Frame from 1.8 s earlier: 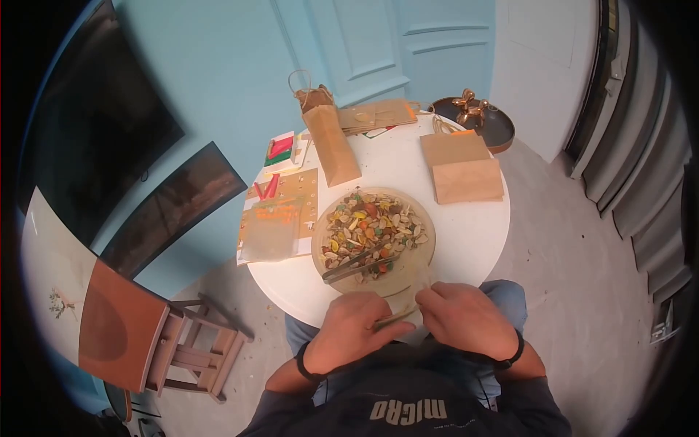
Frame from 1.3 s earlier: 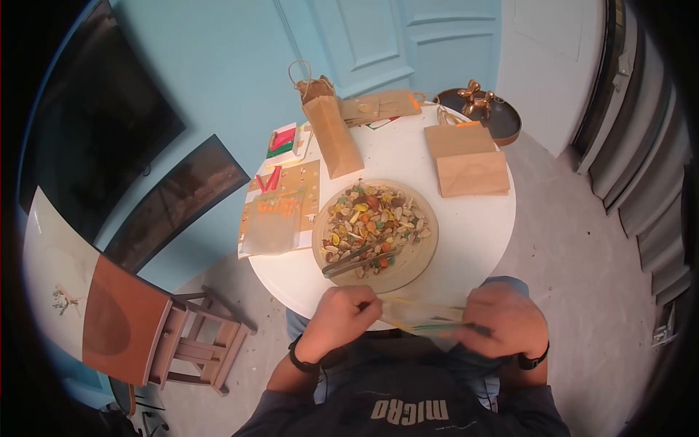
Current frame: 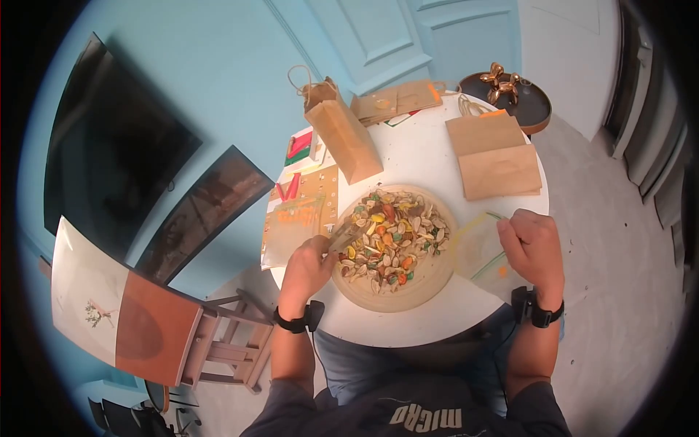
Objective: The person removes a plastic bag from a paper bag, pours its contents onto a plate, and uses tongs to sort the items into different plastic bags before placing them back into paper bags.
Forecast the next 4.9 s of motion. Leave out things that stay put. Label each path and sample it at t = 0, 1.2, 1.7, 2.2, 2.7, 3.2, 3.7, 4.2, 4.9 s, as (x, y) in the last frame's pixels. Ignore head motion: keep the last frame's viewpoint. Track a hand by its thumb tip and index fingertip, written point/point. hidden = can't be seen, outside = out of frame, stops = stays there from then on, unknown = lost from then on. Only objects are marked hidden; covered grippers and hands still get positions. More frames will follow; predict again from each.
clear zip bag with green seal and orange print: (487, 257) (470, 264) (466, 266) (466, 269) stops
metal tongs: (341, 237) (356, 255) (360, 264) (350, 258) (348, 255) (348, 261) (362, 258) (355, 252) (399, 262)
left hand: (331, 253)/(325, 244) (345, 275)/(341, 263) (352, 278)/(343, 260) (342, 273)/(332, 263) (341, 268)/(332, 267) (340, 278)/(333, 268) (365, 275)/(354, 258) (359, 265)/(349, 256) (387, 278)/(383, 262)
right hand: (501, 223)/(514, 239) (472, 234)/(488, 248) (467, 239)/(486, 252) (466, 240)/(485, 252) (461, 238)/(480, 252) stops

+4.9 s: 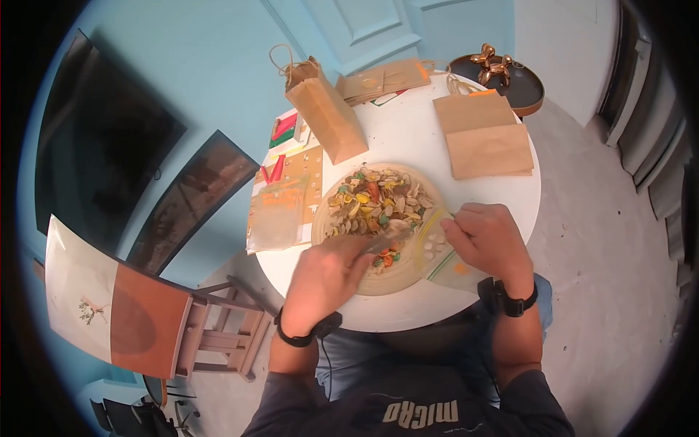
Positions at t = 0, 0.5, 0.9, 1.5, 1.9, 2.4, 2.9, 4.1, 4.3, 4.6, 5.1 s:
metal tongs: (381, 243) (364, 226) (356, 235) (380, 233) (356, 234) (362, 237) (369, 230) (377, 232) (371, 226) (361, 233) (365, 235)
left hand: (369, 260)/(365, 243) (369, 246)/(356, 232) (362, 250)/(354, 244) (378, 254)/(371, 239) (357, 250)/(349, 234) (355, 251)/(348, 241) (371, 249)/(361, 235) (379, 251)/(368, 236) (371, 242)/(359, 236) (361, 247)/(349, 244) (359, 246)/(351, 247)

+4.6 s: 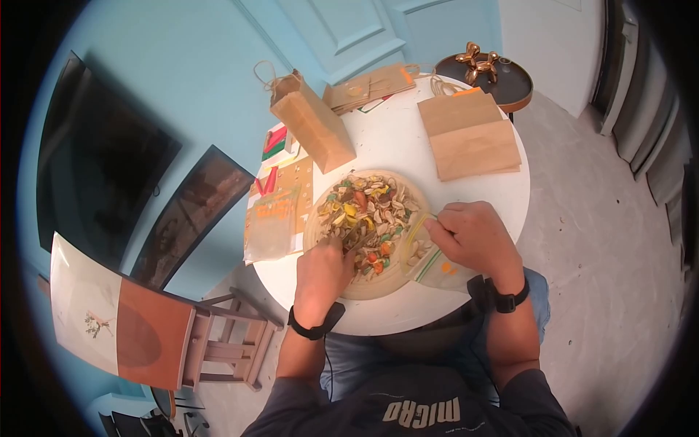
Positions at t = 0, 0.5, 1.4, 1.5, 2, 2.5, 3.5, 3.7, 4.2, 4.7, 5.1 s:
metal tongs: (349, 239) (352, 241) (335, 262) (337, 254) (336, 258) (397, 256) (331, 261) (339, 259) (340, 253) (353, 250) (318, 252)
left hand: (350, 253)/(338, 251) (347, 252)/(339, 253) (337, 277)/(326, 259) (336, 272)/(324, 256) (334, 267)/(326, 264) (386, 275)/(381, 258) (329, 276)/(320, 271) (335, 274)/(326, 267) (331, 269)/(325, 263) (349, 272)/(340, 256) (315, 268)/(306, 265)

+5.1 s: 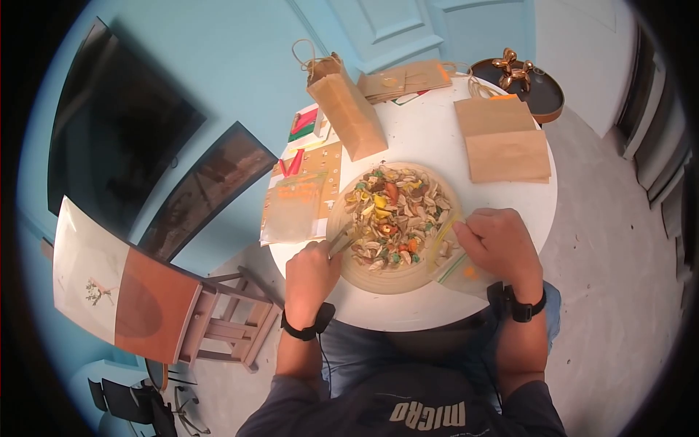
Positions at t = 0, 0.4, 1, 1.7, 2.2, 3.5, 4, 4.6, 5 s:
metal tongs: (342, 240) (345, 241) (417, 271) (345, 247) (363, 248) (373, 236) (405, 251) (372, 244) (375, 241)
left hand: (337, 257)/(328, 253) (337, 256)/(330, 257) (407, 282)/(403, 261) (339, 261)/(330, 263) (358, 261)/(353, 254) (370, 254)/(364, 245) (409, 269)/(404, 244) (369, 262)/(360, 251) (367, 258)/(361, 253)

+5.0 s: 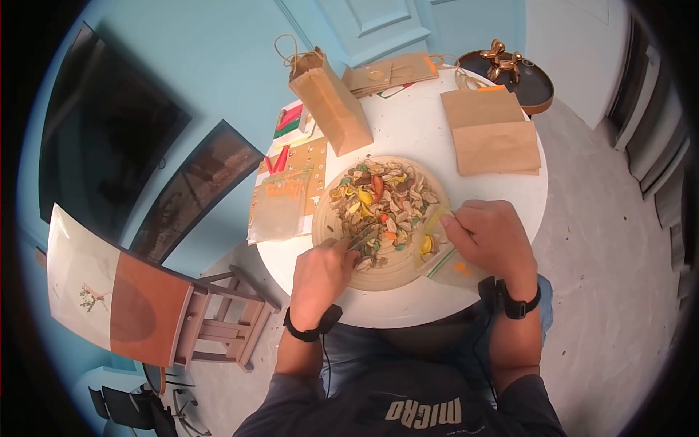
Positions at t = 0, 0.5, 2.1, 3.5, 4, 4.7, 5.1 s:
clear zip bag with green seal and orange print: (449, 251) (467, 239) (439, 244) stops
metal tongs: (360, 237) (360, 234) (350, 231) (351, 238) (364, 226) (347, 218) (342, 228)
left hand: (353, 254)/(347, 250) (349, 253)/(342, 247) (341, 247)/(336, 244) (345, 250)/(337, 246) (361, 248)/(351, 233) (345, 232)/(335, 234) (340, 237)/(331, 240)
right hand: (447, 219)/(471, 233) (480, 216)/(502, 237) (445, 217)/(470, 235) (441, 211)/(462, 227) (435, 211)/(455, 226) stops

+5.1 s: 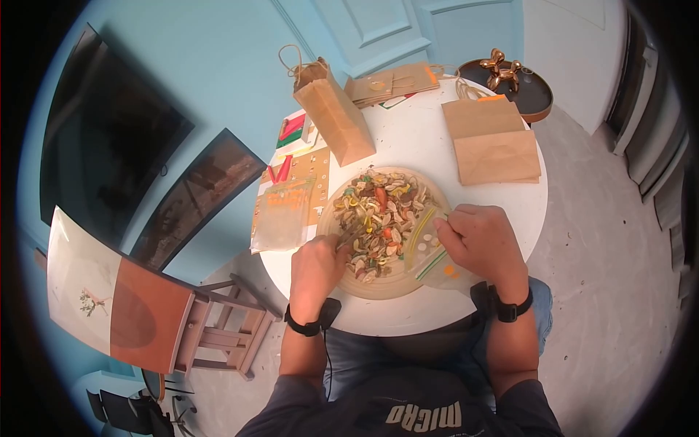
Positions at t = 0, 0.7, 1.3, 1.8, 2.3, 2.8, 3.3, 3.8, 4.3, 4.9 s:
clear zip bag with green seal and orange print: (438, 252) (440, 252) (446, 253) (446, 250) (466, 241) (429, 233) (428, 232) (426, 234) stops
metal tongs: (346, 238) (376, 240) (364, 217) (372, 243) (318, 240) (320, 221) (328, 227) (328, 222) (331, 227) (371, 235)
left hand: (344, 247)/(336, 250) (369, 256)/(361, 243) (362, 228)/(353, 224) (365, 270)/(354, 251) (314, 259)/(304, 249) (322, 235)/(312, 232) (325, 241)/(317, 234) (324, 236)/(316, 231) (324, 240)/(317, 242) (364, 260)/(356, 240)
right hand: (440, 223)/(459, 236) (441, 222)/(460, 236) (449, 221)/(467, 237) (450, 219)/(468, 232) (485, 207)/(504, 229) (442, 201)/(462, 221) (439, 204)/(458, 223) (438, 209)/(459, 227) (436, 213)/(456, 230) (430, 217)/(451, 232)

